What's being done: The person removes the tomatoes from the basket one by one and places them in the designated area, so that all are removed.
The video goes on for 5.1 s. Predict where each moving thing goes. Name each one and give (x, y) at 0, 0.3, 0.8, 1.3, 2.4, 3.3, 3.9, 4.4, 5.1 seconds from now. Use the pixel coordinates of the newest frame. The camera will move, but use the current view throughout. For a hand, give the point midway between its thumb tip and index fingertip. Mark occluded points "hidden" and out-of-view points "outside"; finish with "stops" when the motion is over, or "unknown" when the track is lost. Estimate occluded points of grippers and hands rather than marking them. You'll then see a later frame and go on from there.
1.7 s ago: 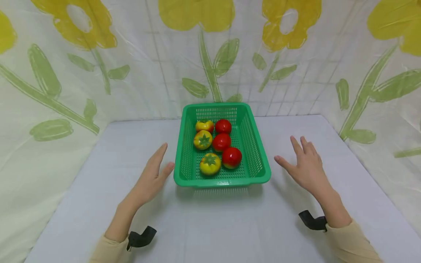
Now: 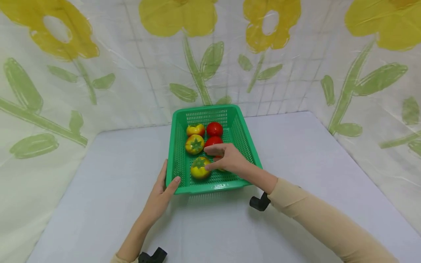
yellow-red tomato with green stem: (201, 168) (200, 166) (194, 177) (193, 177) (198, 177) (199, 171) (202, 162) (205, 160) (218, 154)
right hand: (201, 159) (199, 163) (193, 174) (192, 175) (193, 175) (193, 170) (197, 160) (201, 157) (215, 150)

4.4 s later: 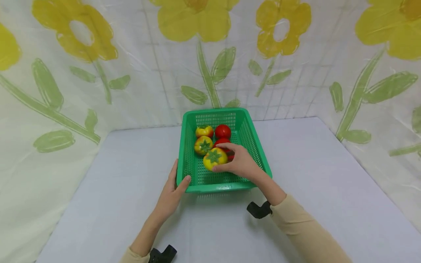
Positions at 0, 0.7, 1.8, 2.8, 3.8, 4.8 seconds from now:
yellow-red tomato with green stem: (215, 160) (228, 154) (266, 138) (276, 141) (274, 144) (274, 145)
right hand: (211, 158) (225, 152) (265, 137) (274, 138) stops

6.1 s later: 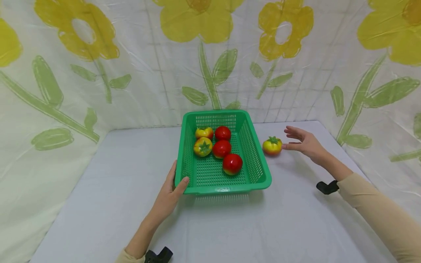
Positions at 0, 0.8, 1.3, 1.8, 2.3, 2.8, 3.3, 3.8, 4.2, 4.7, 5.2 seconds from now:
yellow-red tomato with green stem: (232, 164) (232, 164) (232, 164) (232, 164) (232, 164) (232, 164) (232, 164) (231, 165) (228, 168) (227, 169) (226, 171)
left hand: (179, 168) (179, 168) (179, 168) (181, 173) (181, 177) (182, 180) (182, 180) unknown
right hand: (281, 136) (270, 136) (260, 142) (252, 147) (246, 148) (233, 154) (225, 156) (221, 158) (222, 160) (222, 166) (221, 167)

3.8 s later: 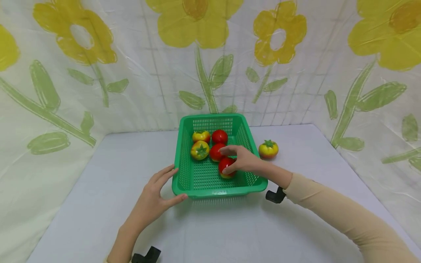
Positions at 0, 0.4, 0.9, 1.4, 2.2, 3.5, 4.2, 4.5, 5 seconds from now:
yellow-red tomato with green stem: (228, 168) (225, 171) (224, 172) (223, 174) (223, 176) (225, 165) (240, 159) (244, 158) (256, 148)
right hand: (218, 161) (218, 163) (219, 169) (218, 171) (217, 174) (220, 161) (235, 154) (240, 153) (254, 144)

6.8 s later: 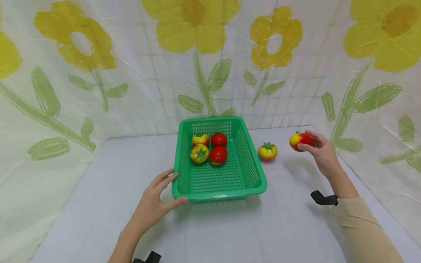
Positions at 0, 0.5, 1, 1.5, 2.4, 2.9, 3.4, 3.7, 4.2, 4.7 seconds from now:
yellow-red tomato with green stem: (301, 142) (297, 145) (295, 146) (289, 151) (292, 152) (289, 150) stops
right hand: (299, 137) (295, 142) (292, 145) (286, 148) (290, 149) (288, 150) (288, 151) (288, 151) (288, 150) (290, 148)

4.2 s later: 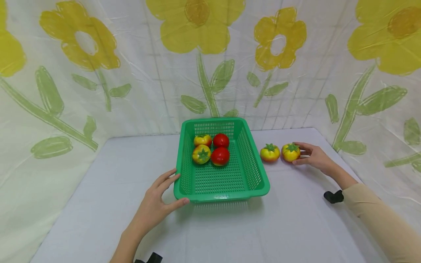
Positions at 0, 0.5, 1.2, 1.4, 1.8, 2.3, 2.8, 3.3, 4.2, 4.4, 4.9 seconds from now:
right hand: (291, 152) (293, 150) (295, 147) (296, 146) (291, 131) (263, 126) (228, 131) (213, 133) (201, 148) (202, 149) (200, 152)

